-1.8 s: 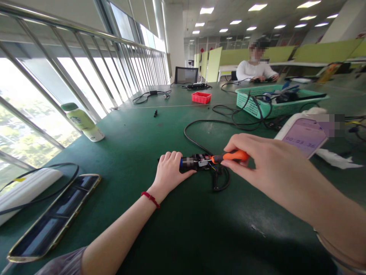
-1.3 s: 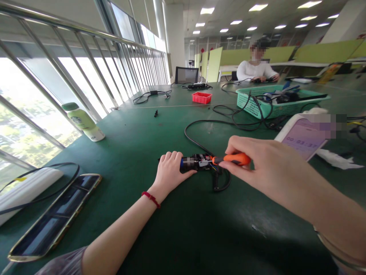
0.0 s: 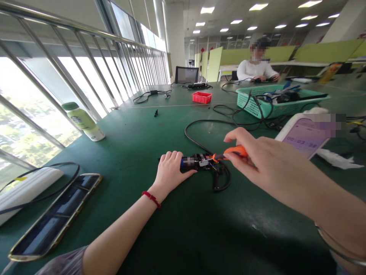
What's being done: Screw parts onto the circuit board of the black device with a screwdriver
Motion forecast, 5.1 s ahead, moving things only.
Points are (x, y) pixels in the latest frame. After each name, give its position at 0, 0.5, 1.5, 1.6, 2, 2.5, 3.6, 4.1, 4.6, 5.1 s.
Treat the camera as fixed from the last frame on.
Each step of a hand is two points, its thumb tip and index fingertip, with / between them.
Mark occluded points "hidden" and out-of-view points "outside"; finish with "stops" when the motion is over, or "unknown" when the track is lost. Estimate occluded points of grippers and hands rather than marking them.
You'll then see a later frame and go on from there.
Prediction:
orange and black screwdriver: (229, 154) (230, 154) (228, 152) (232, 153) (238, 173) (242, 181) (248, 172) stops
right hand: (228, 156)/(229, 150) (234, 162)/(236, 152) (232, 158)/(228, 154) (226, 157)/(231, 157) (238, 175)/(232, 166) (245, 188)/(240, 179) (251, 176)/(249, 169) (255, 173)/(250, 165) (256, 176)/(249, 171) (256, 177)/(256, 168)

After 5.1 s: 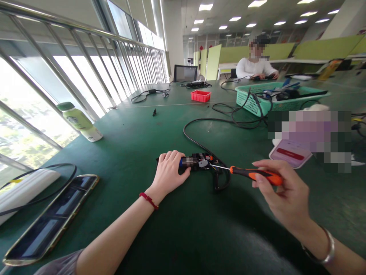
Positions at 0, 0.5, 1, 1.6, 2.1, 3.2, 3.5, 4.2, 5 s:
right hand: (256, 177)/(256, 168) (254, 181)/(262, 172) (253, 180)/(251, 171) (252, 178)/(255, 164) (253, 177)/(256, 165) (253, 174)/(260, 161) (251, 174)/(254, 166) (252, 175)/(256, 163) (252, 176)/(254, 165)

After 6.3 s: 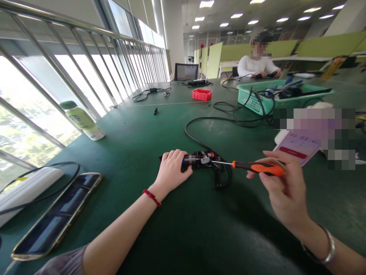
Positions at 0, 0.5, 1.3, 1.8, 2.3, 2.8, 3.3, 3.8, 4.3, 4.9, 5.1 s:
orange and black screwdriver: (251, 167) (249, 167) (250, 166) (251, 166) (250, 167) (250, 167) (250, 167) (250, 166) (250, 167) (250, 174) (250, 172)
right hand: (260, 173)/(265, 156) (256, 176)/(263, 160) (256, 175)/(262, 160) (255, 172)/(261, 165) (254, 173)/(259, 166) (254, 173)/(261, 161) (255, 175)/(262, 161) (254, 174)/(262, 160) (255, 174)/(263, 161) (252, 176)/(255, 170) (253, 176)/(257, 166)

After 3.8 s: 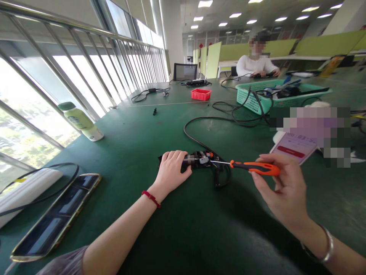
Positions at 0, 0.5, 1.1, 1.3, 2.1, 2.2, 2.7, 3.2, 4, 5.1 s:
orange and black screwdriver: (248, 166) (248, 167) (248, 174) (248, 172) (248, 175) (248, 171) (247, 169) (249, 168) (249, 173) (248, 170)
right hand: (252, 174)/(260, 160) (252, 174)/(261, 161) (249, 176)/(253, 170) (250, 176)/(255, 165) (249, 176)/(251, 168) (250, 176)/(256, 164) (250, 177)/(256, 164) (259, 170)/(255, 162) (250, 171)/(249, 165) (248, 175)/(254, 159)

